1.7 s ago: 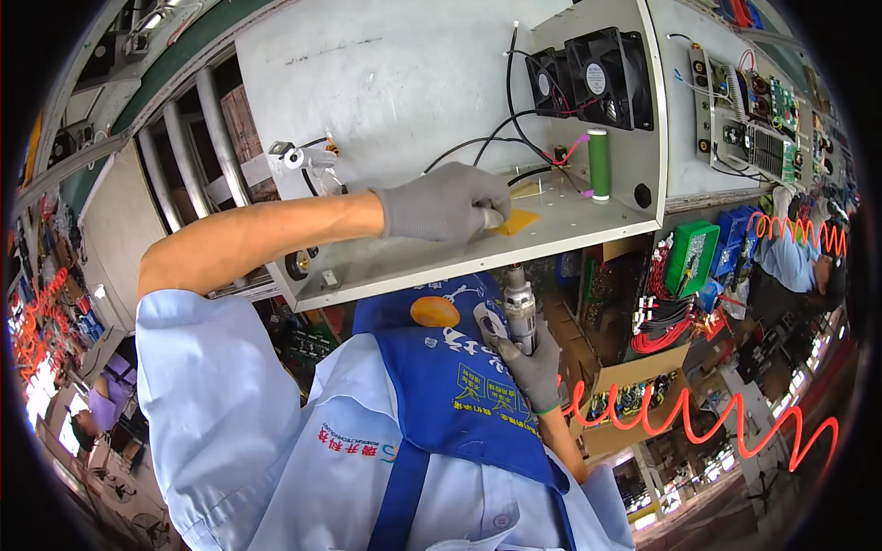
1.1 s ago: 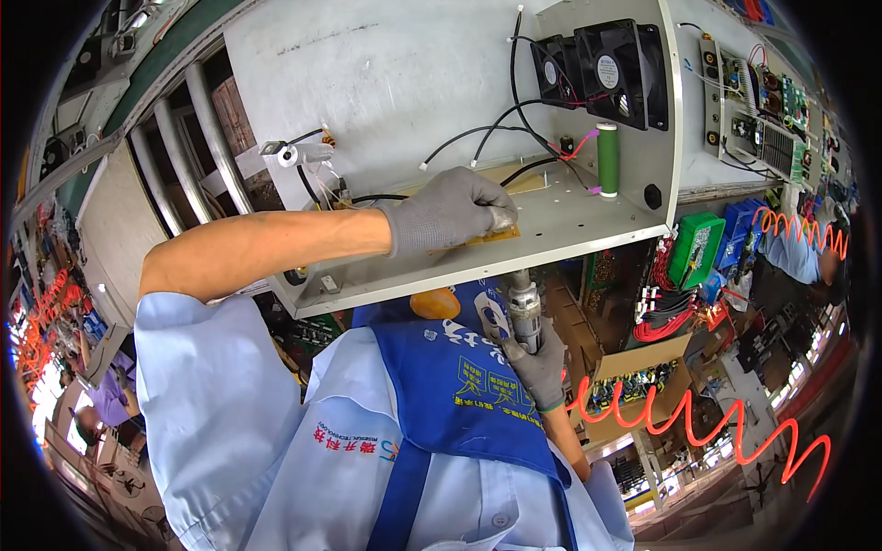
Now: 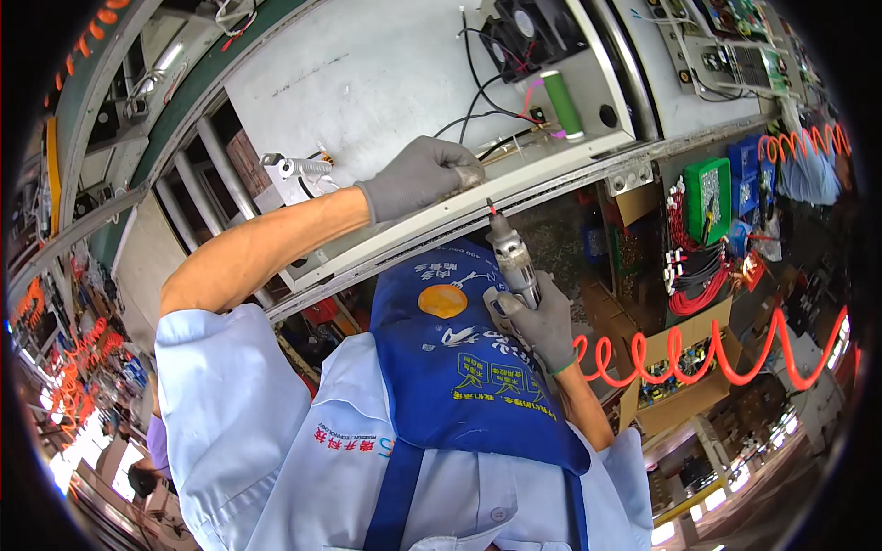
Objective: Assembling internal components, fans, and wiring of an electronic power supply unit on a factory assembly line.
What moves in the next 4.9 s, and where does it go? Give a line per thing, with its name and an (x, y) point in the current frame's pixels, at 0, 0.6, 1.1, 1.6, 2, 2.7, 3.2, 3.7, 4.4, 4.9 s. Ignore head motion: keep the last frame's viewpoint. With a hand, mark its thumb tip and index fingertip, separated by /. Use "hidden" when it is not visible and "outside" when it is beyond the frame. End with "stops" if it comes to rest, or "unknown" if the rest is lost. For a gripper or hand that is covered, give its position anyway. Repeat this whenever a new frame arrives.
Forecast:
silver pneumatic screwdriver: (511, 259) (545, 278) (549, 288) (550, 295) (550, 295) (530, 290) (521, 280) (519, 268) (502, 239) (509, 245)
left hand: (472, 178)/(475, 183) (491, 191)/(492, 181) (473, 169)/(472, 166) (475, 157)/(468, 155) (504, 203)/(509, 205) (491, 228)/(497, 233) (476, 216)/(479, 222) (423, 188)/(417, 184) (438, 250)/(436, 243) (384, 199)/(386, 195)
right hand: (502, 296)/(518, 291) (533, 311)/(542, 306) (539, 324)/(547, 314) (543, 332)/(553, 317) (542, 329)/(552, 314) (532, 326)/(537, 316) (521, 312)/(531, 303) (517, 305)/(526, 291) (497, 275)/(510, 265) (503, 284)/(515, 274)

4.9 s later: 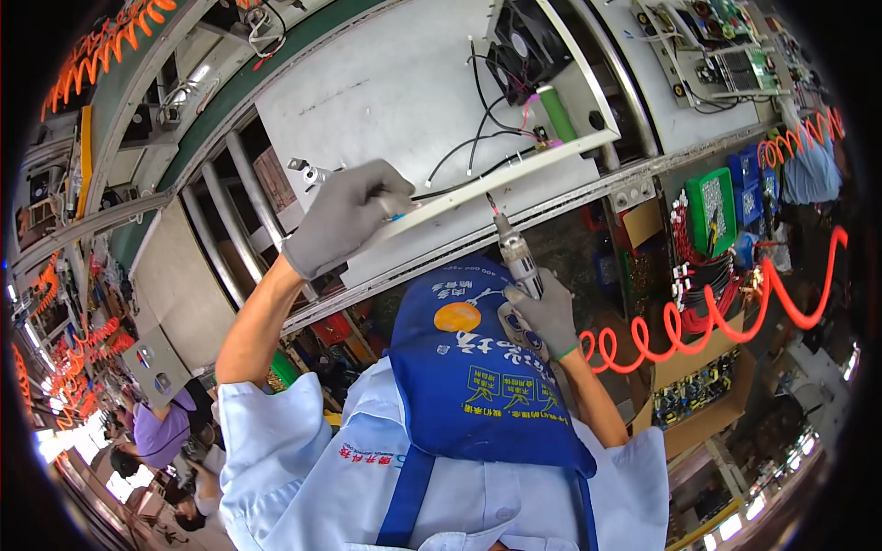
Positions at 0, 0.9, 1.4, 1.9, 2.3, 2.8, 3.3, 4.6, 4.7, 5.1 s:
silver pneumatic screwdriver: (517, 256) (532, 276) (530, 275) (515, 261) (507, 256) (515, 255) (527, 269) (532, 272) stops
left hand: (399, 201)/(401, 199) (433, 225)/(425, 222) (431, 226)/(427, 222) (424, 214)/(420, 209) (423, 207)/(416, 202) (420, 215)/(415, 211) (433, 223)/(422, 220) (441, 220)/(433, 215) (443, 218)/(434, 213) (455, 213)/(447, 208)

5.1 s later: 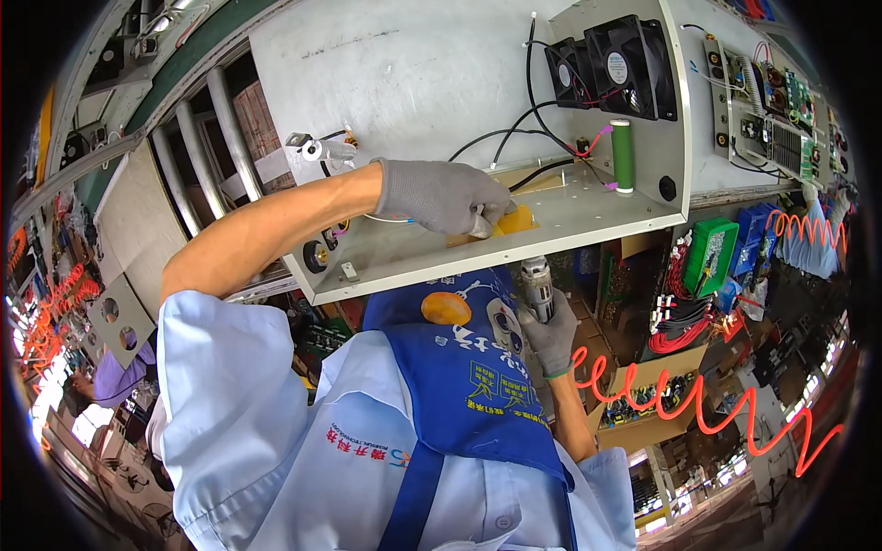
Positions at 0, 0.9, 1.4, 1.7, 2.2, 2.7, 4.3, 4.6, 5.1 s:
silver pneumatic screwdriver: (537, 287) (525, 283) (531, 283) (526, 280) (516, 265) (524, 280) (518, 312) (503, 308) (507, 292)
left hand: (482, 232)/(473, 223) (523, 194)/(519, 201) (524, 200)/(522, 205) (522, 198)/(519, 203) (508, 185)/(507, 186) (556, 203)/(554, 177) (488, 250)/(491, 252) (472, 243)/(477, 245) (456, 201)/(455, 192)
right hand: (522, 309)/(537, 292) (507, 308)/(519, 300) (513, 307)/(526, 299) (508, 305)/(520, 297) (501, 294)/(514, 289) (509, 308)/(519, 301) (513, 343)/(527, 330) (498, 339)/(506, 328) (497, 321)/(507, 314)

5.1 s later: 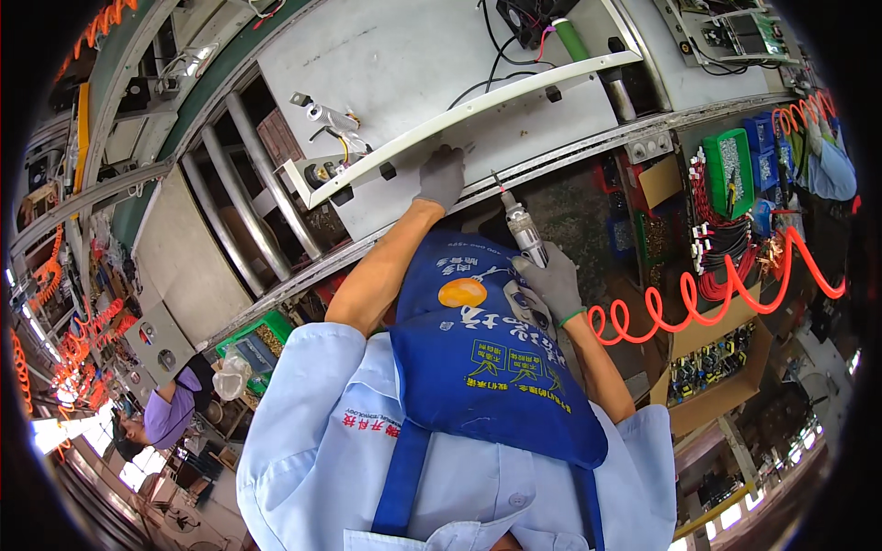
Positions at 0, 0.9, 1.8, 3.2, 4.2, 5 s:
silver pneumatic screwdriver: (524, 231) (487, 216) (505, 249) (487, 220) stops
left hand: (461, 166)/(458, 158) (427, 218)/(433, 208) (435, 176)/(458, 189) (438, 159)/(450, 159) (432, 152)/(449, 152) (432, 147)/(447, 145)
right hand: (520, 262)/(531, 258) (483, 257)/(502, 242) (488, 292)/(509, 268) (481, 263)/(502, 251) (484, 266)/(500, 252) (478, 261)/(497, 245)

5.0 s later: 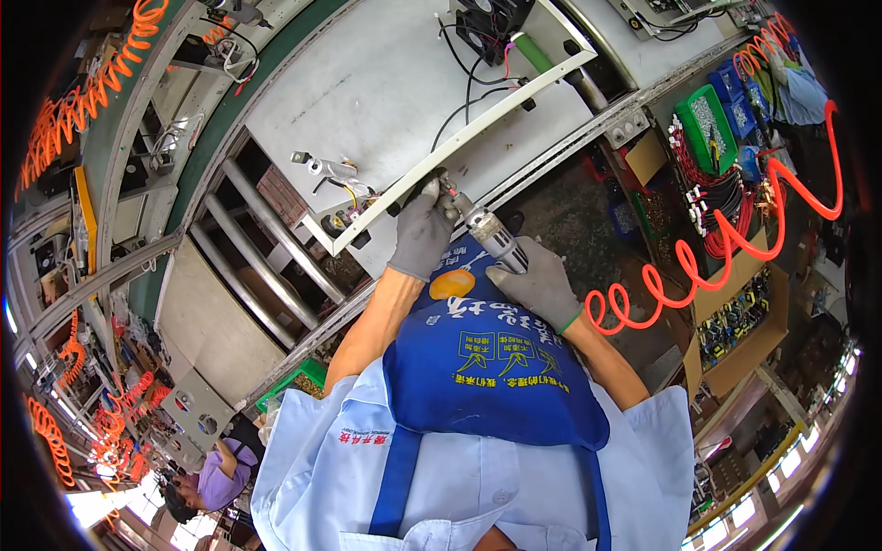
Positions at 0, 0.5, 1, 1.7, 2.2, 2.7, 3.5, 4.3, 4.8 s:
left hand: (429, 179)/(443, 174) (430, 179)/(443, 175) (430, 179)/(444, 174) (428, 180)/(441, 175) (427, 180)/(440, 176) (421, 229)/(432, 219) (425, 212)/(433, 202) (354, 167)/(362, 167) (398, 151)/(405, 154)

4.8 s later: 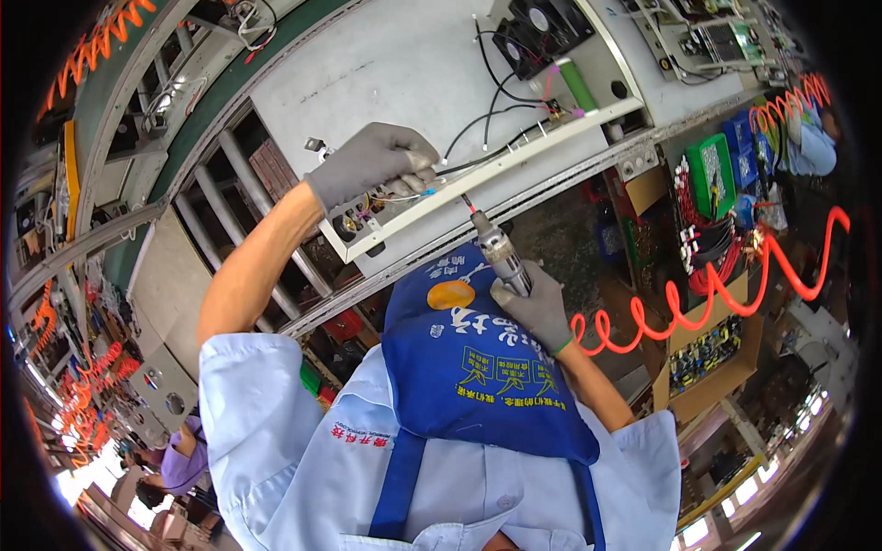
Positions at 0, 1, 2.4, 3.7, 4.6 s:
silver pneumatic screwdriver: (502, 256) (511, 268) (564, 278) (522, 260) (489, 243)
left hand: (425, 158)/(430, 162) (463, 189)/(463, 198) (534, 208)/(538, 213) (450, 199)/(447, 197) (424, 128)/(425, 126)
right hand: (497, 293)/(508, 279) (501, 304)/(507, 288) (559, 311)/(564, 301) (522, 293)/(532, 284) (487, 277)/(500, 268)

